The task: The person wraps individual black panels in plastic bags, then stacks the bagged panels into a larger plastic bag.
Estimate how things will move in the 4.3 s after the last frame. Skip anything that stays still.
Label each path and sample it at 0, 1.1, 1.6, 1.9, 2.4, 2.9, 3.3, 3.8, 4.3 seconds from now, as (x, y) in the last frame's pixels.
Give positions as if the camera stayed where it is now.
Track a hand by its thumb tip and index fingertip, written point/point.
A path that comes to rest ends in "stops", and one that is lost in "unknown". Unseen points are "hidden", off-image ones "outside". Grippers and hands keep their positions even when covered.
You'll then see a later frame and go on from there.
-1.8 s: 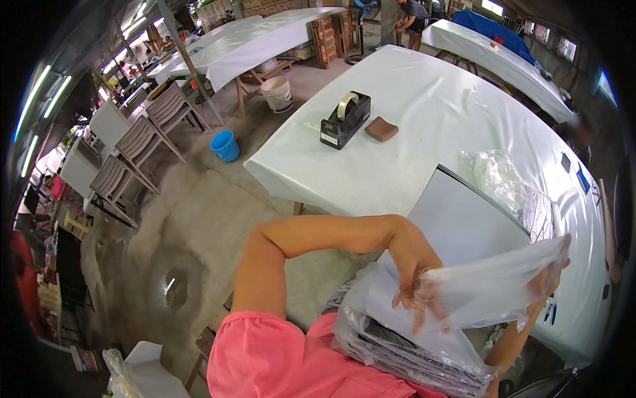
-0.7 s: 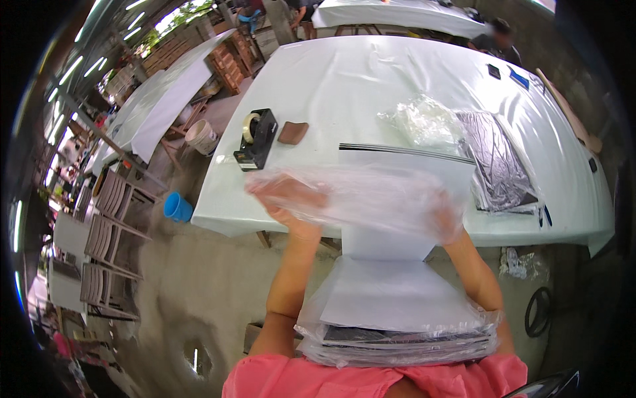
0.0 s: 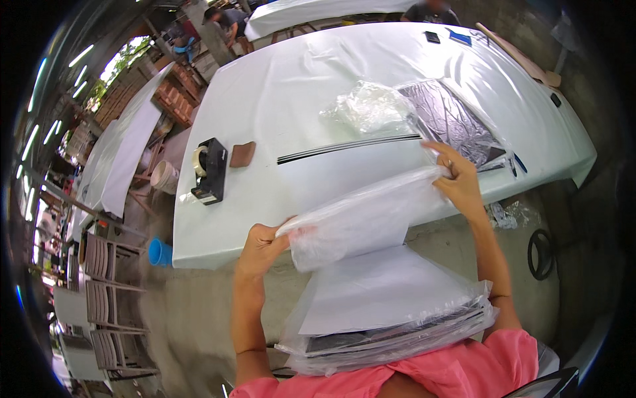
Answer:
clear plastic bag: (363, 214) (354, 223) (364, 224) (370, 239) (382, 294) (371, 288) stops
clear plastic bag: hidden hidden hidden hidden hidden hidden hidden (372, 107) (379, 68)
black panel with white back: (350, 184) (355, 237) (361, 232) (368, 241) (383, 291) (370, 285) stops
left hand: (296, 243)/(299, 249) (273, 231)/(273, 237) (288, 242)/(307, 224) (308, 255)/(316, 250) (313, 269)/(309, 276) (278, 258)/(278, 243) (261, 247)/(261, 227) (253, 228)/(254, 205) (266, 154)/(256, 116)
right hand: (431, 182)/(425, 151) (432, 210)/(419, 196) (442, 194)/(425, 188) (428, 229)/(423, 226) (411, 244)/(410, 239) (438, 139)/(432, 135) (391, 137)/(381, 121) (400, 97)/(399, 97) outside

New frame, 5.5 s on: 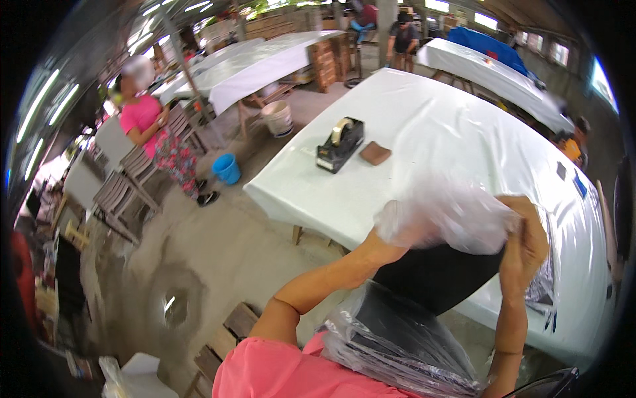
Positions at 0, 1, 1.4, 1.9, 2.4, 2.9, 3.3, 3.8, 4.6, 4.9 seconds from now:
clear plastic bag: (452, 214) (441, 266) (407, 249) (405, 273) (443, 276) (438, 271) (437, 275) (425, 255) (415, 252) (405, 231)
left hand: (425, 209)/(430, 192) (379, 249)/(369, 252) (326, 182)/(346, 185) (442, 293)/(462, 245) (436, 261)/(432, 262) (428, 253)/(431, 251) (404, 330)/(439, 312) (442, 303)/(452, 254) (379, 213)/(394, 186) (349, 178)/(362, 152)
right hand: (510, 215)/(504, 214) (483, 281)/(498, 280) (479, 285)/(488, 287) (448, 293)/(457, 286) (471, 268)/(488, 244) (469, 270)/(485, 245) (471, 268)/(484, 247) (442, 278)/(458, 252) (471, 278)/(476, 265) (477, 281)/(478, 283)

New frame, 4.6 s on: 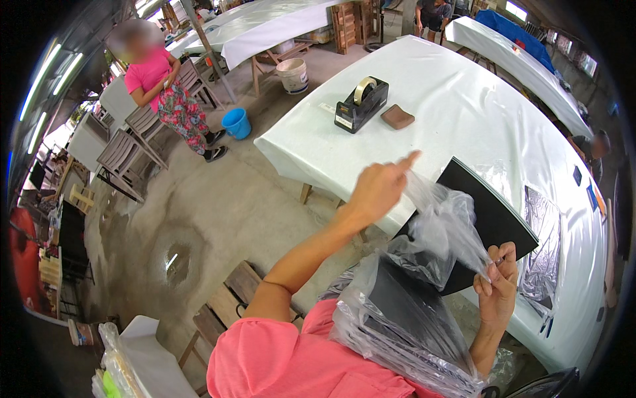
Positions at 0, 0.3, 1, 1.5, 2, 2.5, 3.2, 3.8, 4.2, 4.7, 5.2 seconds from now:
clear plastic bag: (439, 229) (434, 205) (453, 249) (456, 264) (461, 287) (430, 262) (464, 284) (445, 225) (438, 227) (435, 231) (452, 247)
left hand: (404, 180)/(423, 154) (376, 138)/(393, 111) (457, 265)/(482, 205) (463, 272)/(442, 268) (423, 194)/(448, 214) (429, 212)/(451, 206) (400, 293)/(443, 294) (441, 222)/(455, 198) (420, 217)/(441, 194) (422, 216)/(440, 190) (394, 212)/(418, 195)
right hand: (495, 268)/(499, 254) (500, 273)/(499, 275) (497, 264)/(499, 260) (478, 268)/(486, 256) (472, 292)/(461, 295) (491, 273)/(484, 265) (540, 277)/(543, 254) (460, 282)/(456, 256) (492, 284)/(480, 256) (447, 304)/(446, 296) (525, 295)/(507, 268)

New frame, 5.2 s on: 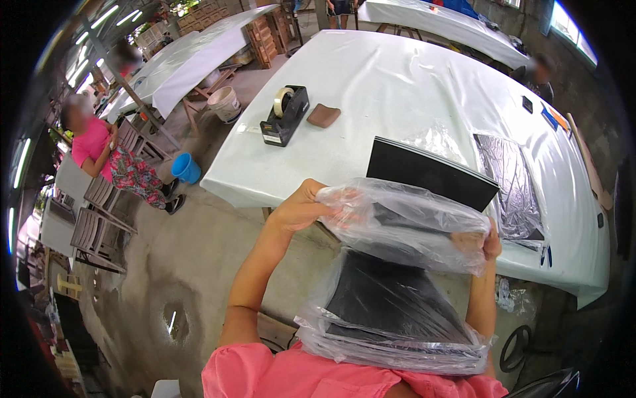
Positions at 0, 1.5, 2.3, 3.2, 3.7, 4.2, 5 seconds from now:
clear plastic bag: (405, 225) (419, 214) (419, 259) (417, 249) (407, 271) (408, 292) (403, 295)
black panel with white back: (422, 194) (391, 241) (402, 272) (414, 253) (402, 271) (408, 290) (403, 293)
left hand: (333, 212)/(353, 188) (354, 186)/(377, 140) (348, 239)/(378, 233) (349, 240)/(360, 227) (342, 256)/(351, 250) (347, 253)/(353, 246) (294, 201)/(306, 181)
right hand: (504, 243)/(476, 223) (497, 240)/(504, 227) (491, 270)/(491, 257) (471, 253)/(462, 246) (440, 273)/(439, 265) (447, 271)/(449, 266) (456, 171)/(456, 149)

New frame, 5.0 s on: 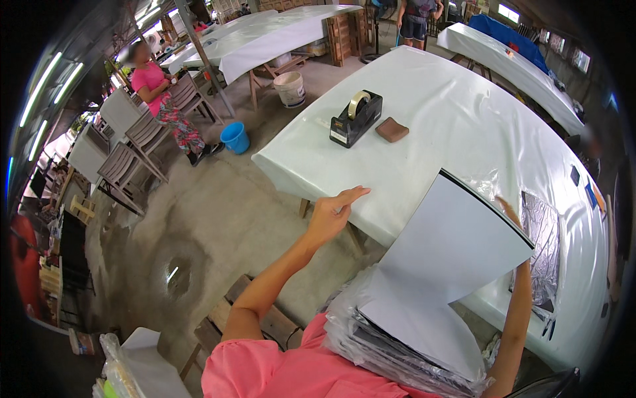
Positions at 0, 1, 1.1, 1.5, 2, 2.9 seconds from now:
clear plastic bag: (482, 186) (509, 144) (507, 147) (510, 152) (508, 145) (491, 145)
left hand: (348, 203)/(366, 188) (488, 141)/(501, 138) (496, 153)/(512, 145) (492, 140)/(505, 131) (487, 101)/(493, 104) (499, 101)/(505, 107)
right hand: (499, 221)/(505, 200) (534, 143)/(531, 141) (533, 144)/(531, 140) (533, 149)/(533, 147) (522, 141)/(530, 132) (494, 197)/(484, 174)

